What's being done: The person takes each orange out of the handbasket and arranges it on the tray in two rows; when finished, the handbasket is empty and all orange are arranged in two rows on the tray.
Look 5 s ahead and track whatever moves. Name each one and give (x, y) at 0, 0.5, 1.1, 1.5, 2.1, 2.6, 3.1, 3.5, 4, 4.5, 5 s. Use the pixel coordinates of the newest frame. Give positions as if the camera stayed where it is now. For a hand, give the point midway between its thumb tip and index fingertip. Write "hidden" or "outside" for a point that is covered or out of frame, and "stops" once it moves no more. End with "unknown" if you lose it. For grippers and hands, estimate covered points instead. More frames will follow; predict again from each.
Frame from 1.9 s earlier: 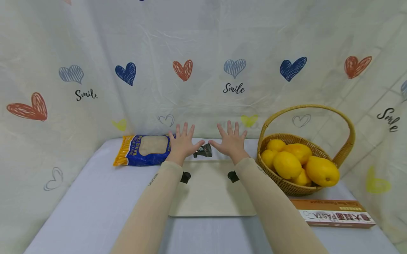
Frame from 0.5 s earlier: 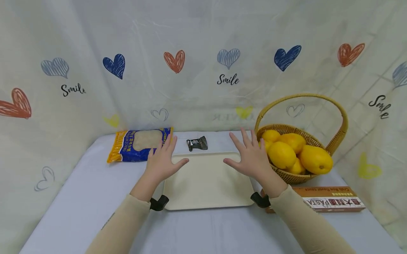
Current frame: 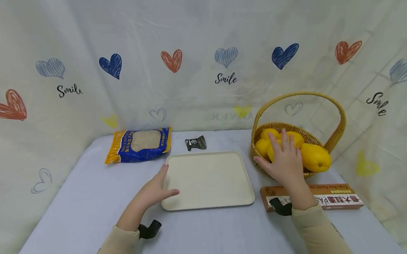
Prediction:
yellow-orange fruit: (277, 151) (277, 151) (276, 150) (273, 149) (242, 146) (222, 147) (216, 150) (210, 155) (205, 158) (198, 156) (189, 158)
left hand: (178, 177) (175, 192) (173, 195) unknown
right hand: (267, 145) (278, 148) (280, 149) (278, 148) (248, 144) (229, 147) (223, 149) (216, 153) (211, 152) (206, 154) (195, 157)

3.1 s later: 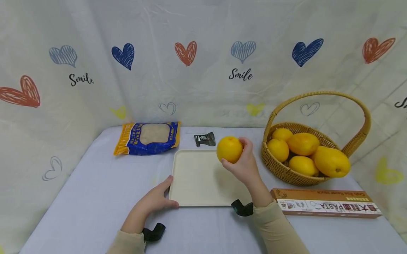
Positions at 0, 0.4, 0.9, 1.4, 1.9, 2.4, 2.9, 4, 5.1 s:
yellow-orange fruit: (230, 150) (223, 154) (217, 156) (209, 154) (200, 156) (184, 157) (184, 154) stops
right hand: (236, 148) (228, 152) (222, 151) (217, 153) (205, 155) (191, 155) (190, 152) (191, 152) (269, 136)

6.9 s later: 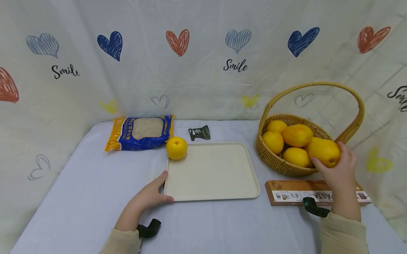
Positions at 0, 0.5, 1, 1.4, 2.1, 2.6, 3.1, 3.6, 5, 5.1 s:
yellow-orange fruit: (324, 152) (325, 145) (265, 138) (231, 142) (211, 144) (204, 144) (198, 146) stops
right hand: (334, 150) (332, 142) (276, 134) (238, 135) (219, 138) (208, 141) (204, 143) (205, 142) (266, 126) (279, 124)

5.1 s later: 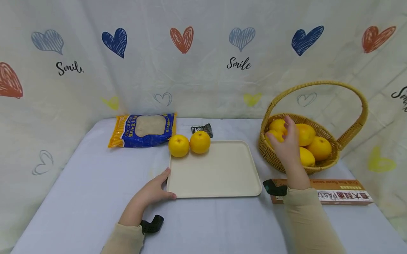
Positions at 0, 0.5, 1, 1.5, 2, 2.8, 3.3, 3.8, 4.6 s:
yellow-orange fruit: (303, 134) (303, 134) (298, 134) (298, 134) (302, 133) (268, 132) (245, 134) (237, 135) (232, 140)
right hand: (282, 124) (311, 129) (308, 130) (307, 131) (312, 130) (279, 131) (254, 136) (245, 133) (239, 137)

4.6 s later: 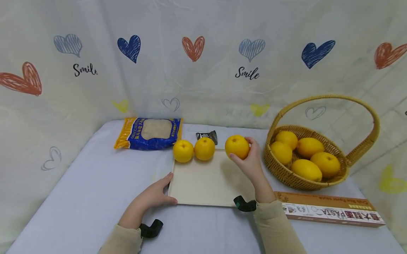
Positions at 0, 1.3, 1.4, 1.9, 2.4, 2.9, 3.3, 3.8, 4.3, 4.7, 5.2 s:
yellow-orange fruit: (237, 147) (226, 152) stops
yellow-orange fruit: (281, 152) (281, 152) (281, 152) (281, 152) (281, 152) (281, 152) (281, 152) (280, 148) (282, 145) (281, 141) (259, 146)
right hand: (244, 145) (234, 149) (233, 149) (235, 149) (254, 139) (290, 141) (287, 144) (286, 144) (292, 140) (291, 137) (268, 142)

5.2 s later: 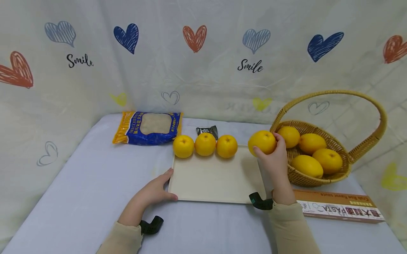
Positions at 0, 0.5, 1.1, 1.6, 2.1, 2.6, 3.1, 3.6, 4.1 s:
yellow-orange fruit: (262, 143) (255, 144) (251, 146) stops
right hand: (271, 139) (263, 141) (257, 144) (258, 145) (258, 145) (259, 146) (259, 145) (264, 140) (306, 143)

